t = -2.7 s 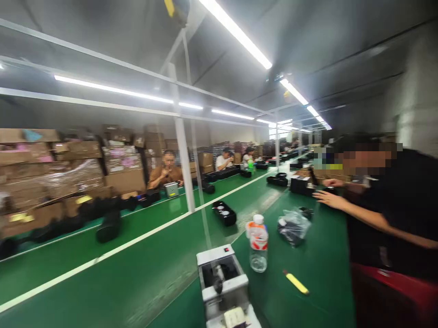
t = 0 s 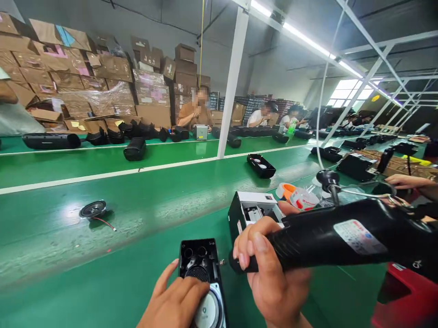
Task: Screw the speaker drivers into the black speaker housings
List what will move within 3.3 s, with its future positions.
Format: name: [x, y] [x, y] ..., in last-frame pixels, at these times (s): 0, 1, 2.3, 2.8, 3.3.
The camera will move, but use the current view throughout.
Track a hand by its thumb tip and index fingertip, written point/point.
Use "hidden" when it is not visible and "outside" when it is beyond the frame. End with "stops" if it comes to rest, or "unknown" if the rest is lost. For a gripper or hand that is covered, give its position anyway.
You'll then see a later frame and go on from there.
black electric screwdriver: [322, 239] [273, 229] [228, 228] [279, 234] [319, 228]
black speaker housing with two drivers: hidden [198, 279] [200, 289] [206, 296] [212, 304]
right hand: [259, 230]/[278, 206] [224, 236]/[235, 213] [200, 239]/[206, 237] [233, 238]/[241, 228] [278, 232]/[288, 220]

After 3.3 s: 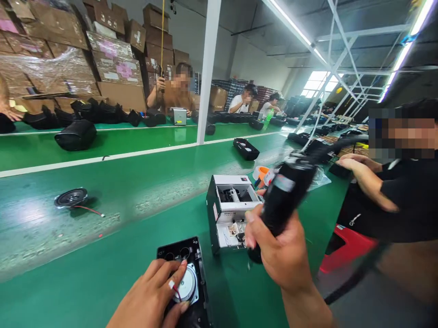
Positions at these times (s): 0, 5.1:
black electric screwdriver: [281, 202] [366, 231]
right hand: [245, 210]/[255, 199] [294, 225]/[330, 198]

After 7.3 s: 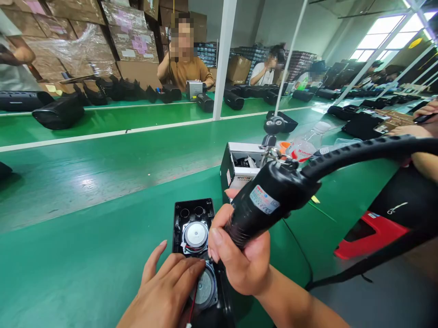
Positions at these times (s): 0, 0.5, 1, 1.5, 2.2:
black electric screwdriver: [257, 206] [239, 223] [376, 188] [296, 174] [336, 246]
black speaker housing with two drivers: [198, 261] [198, 260] hidden hidden [204, 248]
right hand: [211, 232]/[220, 217] [198, 249]/[215, 228] [271, 197]/[295, 180] [263, 183]/[278, 177] [252, 246]/[277, 204]

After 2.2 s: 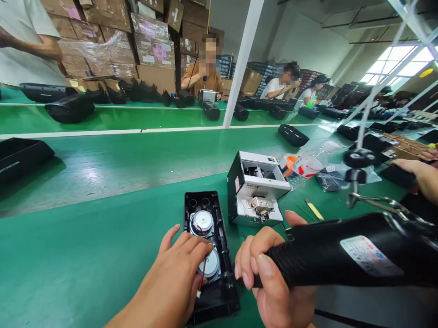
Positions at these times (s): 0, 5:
black electric screwdriver: [342, 253] [393, 264]
right hand: [261, 248]/[288, 212] [345, 247]/[384, 212]

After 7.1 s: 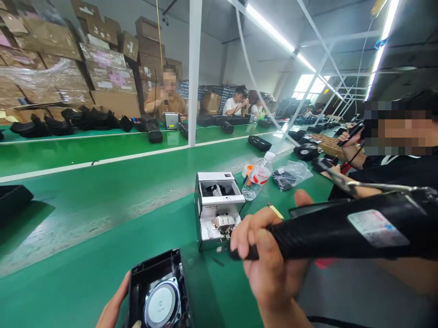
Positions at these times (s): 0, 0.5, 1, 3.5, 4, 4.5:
black electric screwdriver: [335, 232] [263, 219] [259, 297] [309, 202] [291, 275] [275, 294]
black speaker housing with two drivers: hidden hidden outside hidden [155, 321] [158, 327]
right hand: [256, 227]/[291, 196] [232, 224]/[244, 207] [226, 299]/[249, 243] [256, 201]/[290, 174] [259, 268]/[273, 225] unknown

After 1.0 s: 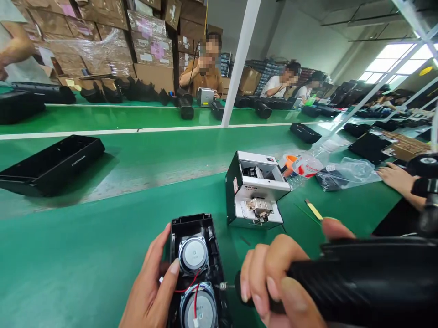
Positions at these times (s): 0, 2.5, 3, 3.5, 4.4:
black electric screwdriver: [349, 284] [433, 200] [392, 276] [365, 288] [315, 310]
black speaker housing with two drivers: [196, 275] hidden [189, 266] [192, 271] [192, 270]
right hand: [293, 272]/[331, 227] [328, 185]/[400, 160] [336, 255]/[364, 216] unknown

